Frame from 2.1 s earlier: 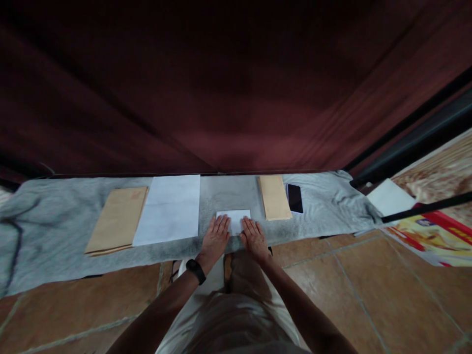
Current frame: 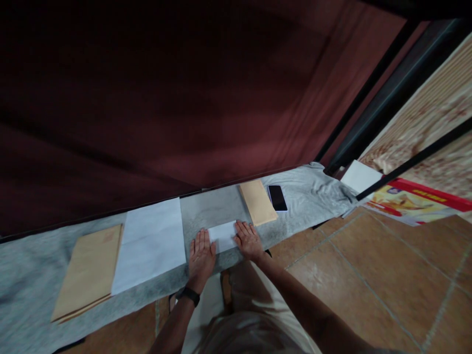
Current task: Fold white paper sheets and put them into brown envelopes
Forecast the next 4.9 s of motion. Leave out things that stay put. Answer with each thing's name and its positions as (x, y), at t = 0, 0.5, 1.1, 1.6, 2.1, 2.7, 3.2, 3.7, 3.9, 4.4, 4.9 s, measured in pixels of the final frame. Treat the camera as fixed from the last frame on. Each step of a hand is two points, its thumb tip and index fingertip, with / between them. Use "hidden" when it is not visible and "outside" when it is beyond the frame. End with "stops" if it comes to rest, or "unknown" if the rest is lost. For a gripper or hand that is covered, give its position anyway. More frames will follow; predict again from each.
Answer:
small folded white paper: (222, 237) (221, 237) (221, 238) (222, 235) (222, 237) (222, 213) (222, 232) stops
left hand: (213, 245)/(206, 231) (211, 246)/(203, 233) (212, 247)/(204, 233) (222, 245)/(218, 231) (218, 248)/(210, 235) (203, 249)/(192, 237) (222, 246)/(218, 231) (222, 244)/(216, 229) (218, 246)/(212, 231) (214, 252)/(206, 238) (217, 253)/(209, 238)
right hand: (235, 238)/(235, 225) (236, 238)/(235, 225) (238, 246)/(234, 234) (227, 240)/(224, 229) (233, 232)/(228, 223) (234, 217)/(228, 217) (237, 242)/(228, 236) (231, 240)/(228, 228) (234, 238)/(233, 225) (239, 236)/(235, 225) (240, 236)/(236, 224)

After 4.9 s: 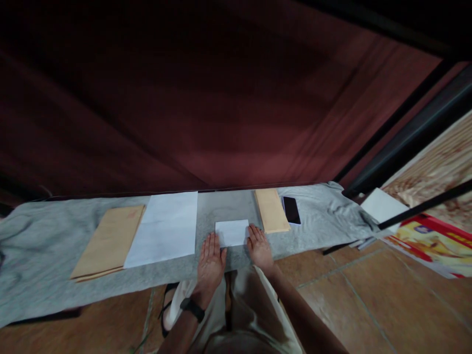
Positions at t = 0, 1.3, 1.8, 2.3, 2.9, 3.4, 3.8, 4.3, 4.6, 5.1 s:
left hand: (225, 251)/(219, 235) (233, 262)/(228, 244) (233, 263)/(231, 245) (233, 264)/(232, 245) (231, 266)/(236, 246) (231, 266)/(233, 247) (235, 260)/(234, 244) (230, 243)/(227, 229) (224, 243)/(221, 227) (231, 240)/(227, 226)
right hand: (250, 239)/(247, 227) (249, 252)/(248, 238) (237, 246)/(234, 234) (243, 244)/(242, 231) (245, 244)/(246, 231) (236, 239)/(236, 228) (236, 241)/(235, 228) (237, 240)/(237, 227) (240, 239)/(243, 226) (244, 240)/(245, 226)

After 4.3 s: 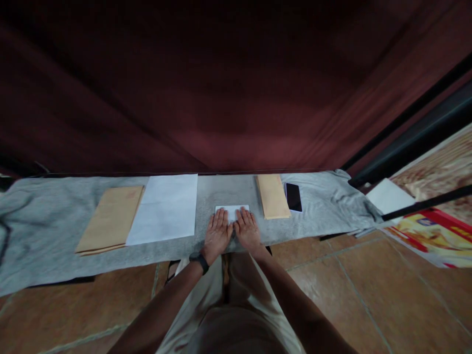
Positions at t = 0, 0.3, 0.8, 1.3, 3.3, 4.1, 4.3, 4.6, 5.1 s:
brown envelope: (112, 218) (112, 218) (112, 218) (112, 218) (67, 229) (208, 230) (223, 238) (225, 262) (229, 261)
left hand: (229, 227)/(227, 213) (223, 226)/(220, 211) (230, 223)/(226, 210) (222, 225)/(220, 211) (100, 241)/(93, 247) (221, 253)/(216, 255) (226, 271)/(220, 255) (221, 276)/(230, 247) (222, 274)/(229, 248)
right hand: (236, 224)/(237, 212) (239, 223)/(243, 211) (243, 224)/(245, 211) (243, 224)/(245, 212) (238, 222)/(240, 210) (230, 234)/(223, 233) (242, 245)/(236, 244) (245, 264)/(239, 263) (254, 252)/(250, 251)

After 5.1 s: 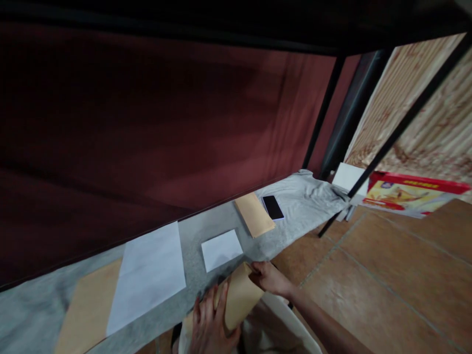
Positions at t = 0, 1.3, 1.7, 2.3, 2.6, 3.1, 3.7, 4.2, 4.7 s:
small folded white paper: (222, 250) hidden (225, 234) (235, 237) (238, 237) (231, 243) (236, 247) (239, 248) (236, 253)
brown envelope: (229, 301) (201, 314) (190, 310) (197, 301) (196, 301) (200, 299) (208, 298) (206, 296) (212, 286)
left hand: (228, 320)/(225, 285) (206, 328)/(188, 300) (200, 320)/(176, 299) (206, 309)/(188, 288) (204, 311)/(185, 288) (209, 308)/(193, 283) (213, 309)/(199, 279) (213, 308)/(201, 277) (217, 299)/(208, 269)

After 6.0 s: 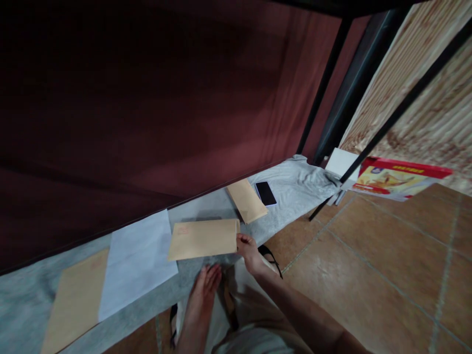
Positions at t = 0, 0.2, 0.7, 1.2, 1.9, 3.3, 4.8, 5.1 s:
brown envelope: (204, 239) (201, 245) (209, 231) (209, 233) (211, 236) (210, 231) (208, 229) (219, 219)
left hand: (204, 268)/(209, 265) (215, 250)/(214, 246) (215, 240)/(213, 237) (206, 240)/(201, 233) (217, 216)/(211, 207) (213, 258)/(218, 253) unknown
right hand: (232, 237)/(231, 244) (228, 243)/(228, 247) (232, 243)/(231, 245) (229, 249)/(221, 240) (229, 249)/(222, 240) (225, 265)/(217, 254) (227, 252)/(225, 238) (233, 236)/(230, 238)

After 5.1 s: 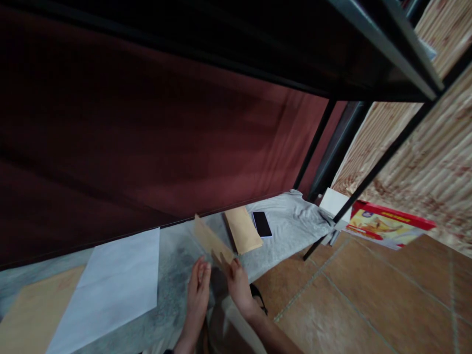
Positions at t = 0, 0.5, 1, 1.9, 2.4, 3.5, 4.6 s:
brown envelope: (214, 245) (218, 259) (230, 247) (247, 230) stops
large white paper sheet: (115, 285) (115, 285) (115, 285) (115, 285) (112, 285) (175, 276) (180, 269)
left hand: (208, 267)/(204, 258) (217, 272)/(217, 257) (196, 264)/(189, 250) (168, 299)/(160, 283) (152, 310)/(156, 295) (224, 297)/(228, 291) (187, 294)/(188, 277)
right hand: (225, 266)/(221, 269) (222, 278)/(226, 286) unknown

